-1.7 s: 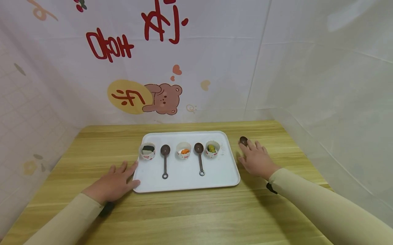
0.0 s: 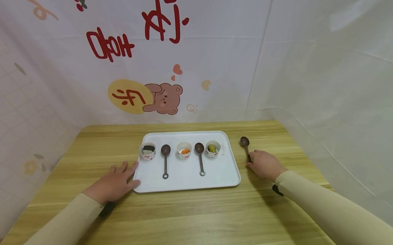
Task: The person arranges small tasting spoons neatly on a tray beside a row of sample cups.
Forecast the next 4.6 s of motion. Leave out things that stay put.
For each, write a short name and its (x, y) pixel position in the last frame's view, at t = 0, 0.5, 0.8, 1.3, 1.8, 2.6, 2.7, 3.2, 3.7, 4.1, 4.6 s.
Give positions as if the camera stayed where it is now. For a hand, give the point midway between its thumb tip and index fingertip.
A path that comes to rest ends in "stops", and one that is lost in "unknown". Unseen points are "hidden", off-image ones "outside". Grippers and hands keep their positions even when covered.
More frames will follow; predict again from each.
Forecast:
brown plastic tasting spoon: (246, 147) (246, 147) (246, 147) (246, 147) (245, 147) (242, 147) (241, 147) (242, 143) (238, 142) (236, 143) (233, 145)
right hand: (250, 165) (252, 167) (251, 167) (251, 166) (251, 165) (251, 165) (251, 165) (250, 161) (246, 161) (242, 162) (239, 164)

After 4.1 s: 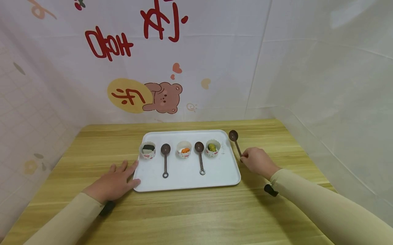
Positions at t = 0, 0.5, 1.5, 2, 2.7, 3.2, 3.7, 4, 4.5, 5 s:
brown plastic tasting spoon: (236, 142) (233, 143) (228, 148) (226, 150) stops
right hand: (242, 161) (239, 163) (235, 169) (233, 170) (232, 172) (233, 173) (231, 172) (231, 173) (231, 172) (232, 168)

